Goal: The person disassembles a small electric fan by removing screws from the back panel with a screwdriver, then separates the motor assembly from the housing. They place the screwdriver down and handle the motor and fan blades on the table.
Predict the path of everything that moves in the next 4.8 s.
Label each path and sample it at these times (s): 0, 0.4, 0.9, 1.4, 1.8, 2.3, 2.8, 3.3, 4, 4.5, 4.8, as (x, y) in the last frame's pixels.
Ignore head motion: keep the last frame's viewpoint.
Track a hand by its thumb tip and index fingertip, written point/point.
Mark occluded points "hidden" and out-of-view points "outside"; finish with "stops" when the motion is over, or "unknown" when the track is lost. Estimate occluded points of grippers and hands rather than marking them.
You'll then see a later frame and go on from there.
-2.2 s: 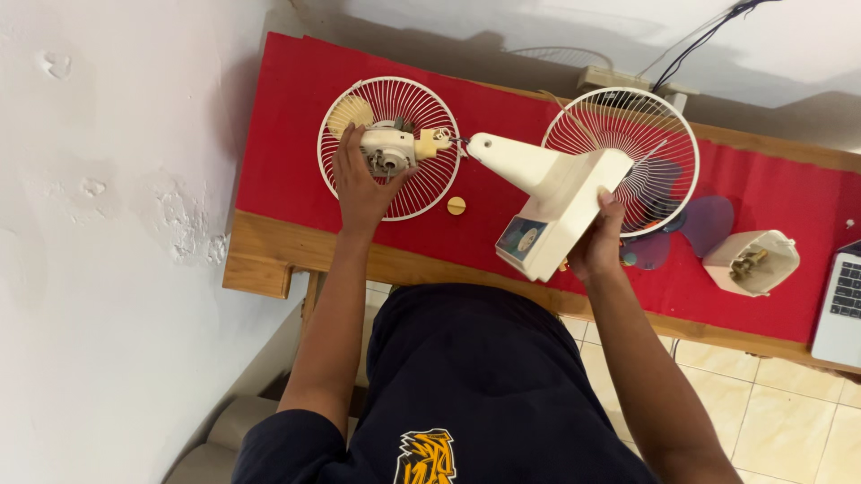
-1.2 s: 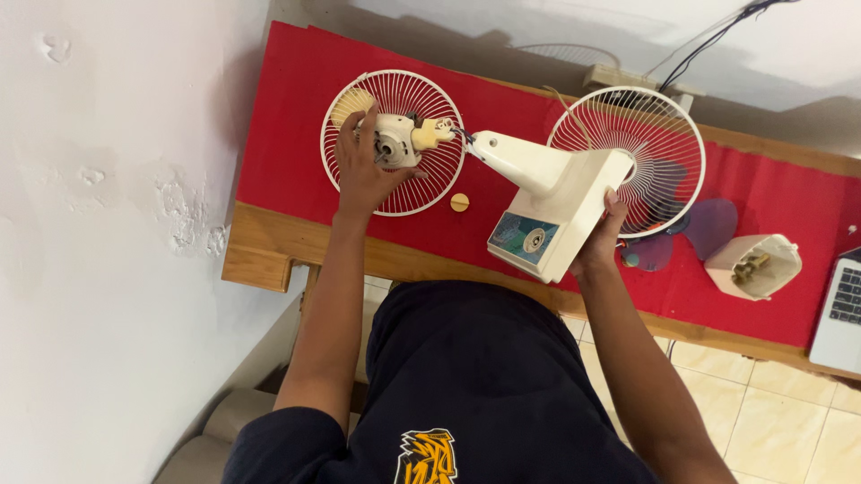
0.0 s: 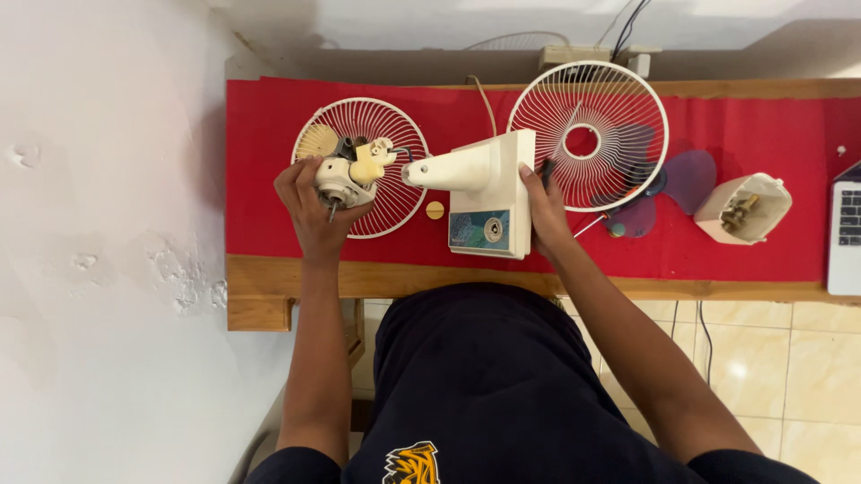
white fan base with blue panel: (487, 188) (496, 193) (496, 193) (496, 193) (496, 193) (496, 193) (496, 193) (496, 193) (477, 178) (464, 174) (469, 174)
fan motor assembly: (348, 177) (371, 173) (378, 169) stops
black and orange screwdriver: (550, 164) (585, 185) (626, 285) (609, 259) (603, 251) (606, 241) stops
round cream knob: (435, 210) (435, 210) (435, 210) (435, 210) (435, 210) (435, 210) (502, 213) (584, 218) (534, 204) (509, 199) (529, 200)
left hand: (381, 193)/(320, 159) (401, 187)/(344, 155) (409, 185)/(354, 150) (411, 187)/(355, 149) (407, 186)/(355, 149) (403, 193)/(366, 148) (413, 192)/(361, 143) (465, 255)/(435, 222) (474, 235)/(433, 194) (472, 235)/(422, 188) (474, 241)/(431, 187)
right hand: (526, 171)/(518, 172) (563, 187)/(566, 192) (607, 286)/(624, 288) (599, 257)/(625, 259) (589, 252)/(619, 252) (528, 248)/(539, 234) (430, 221)/(427, 215) (585, 226)/(578, 219) (538, 207)/(532, 202) (517, 201)/(512, 199) (537, 203)/(529, 202)

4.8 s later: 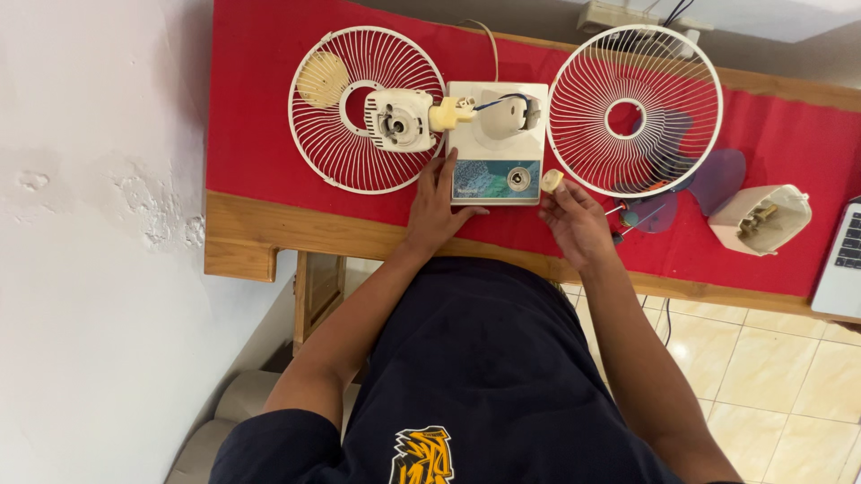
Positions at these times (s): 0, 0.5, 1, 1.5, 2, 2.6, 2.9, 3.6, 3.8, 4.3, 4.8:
round cream knob: (552, 180) (547, 183) (526, 178) (515, 178) (516, 179) (515, 178) (515, 177) (514, 176) (516, 178) (519, 179) (554, 178)
left hand: (489, 215)/(454, 149) (499, 215)/(501, 160) (492, 210)/(505, 157) (492, 207)/(504, 158) (491, 208)/(503, 159) (491, 209)/(503, 159) (491, 208)/(502, 158) (491, 210)/(500, 160) stops
right hand: (562, 186)/(553, 183) (553, 188)/(552, 183) (533, 179)/(538, 171) (518, 182)/(523, 178) (518, 184)/(519, 167) (517, 182)/(522, 173) (517, 178)/(520, 173) (518, 184)/(518, 180) (519, 183)/(518, 179) (528, 174)/(532, 169) (561, 172)/(555, 163)

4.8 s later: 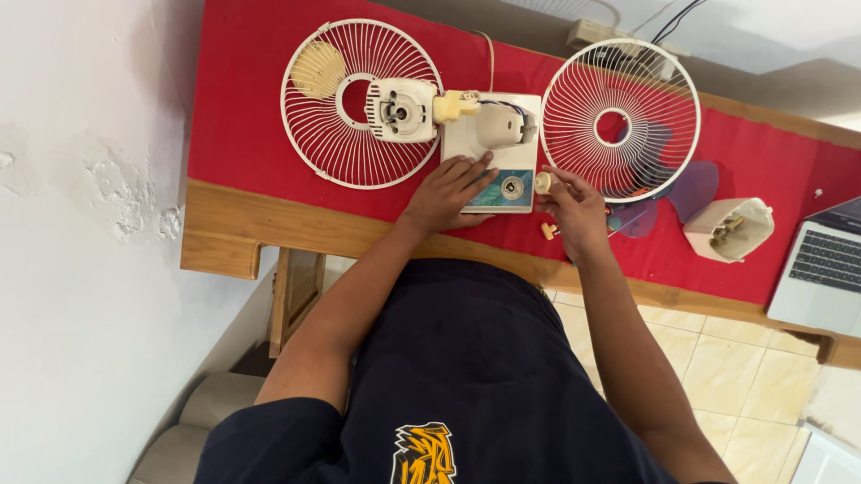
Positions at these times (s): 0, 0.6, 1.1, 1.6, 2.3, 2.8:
round cream knob: (543, 183) (539, 184) (536, 186) (522, 189) (509, 185) (508, 186)
left hand: (481, 214)/(494, 169) (481, 215)/(492, 168) (481, 215)/(492, 168) (479, 214)/(491, 169) (487, 225)/(496, 164) (492, 221)/(510, 165)
right hand: (550, 177)/(543, 169) (553, 180)/(539, 174) (549, 182)/(539, 177) (528, 199)/(528, 184) (511, 187)/(514, 178) (509, 186)/(512, 180)

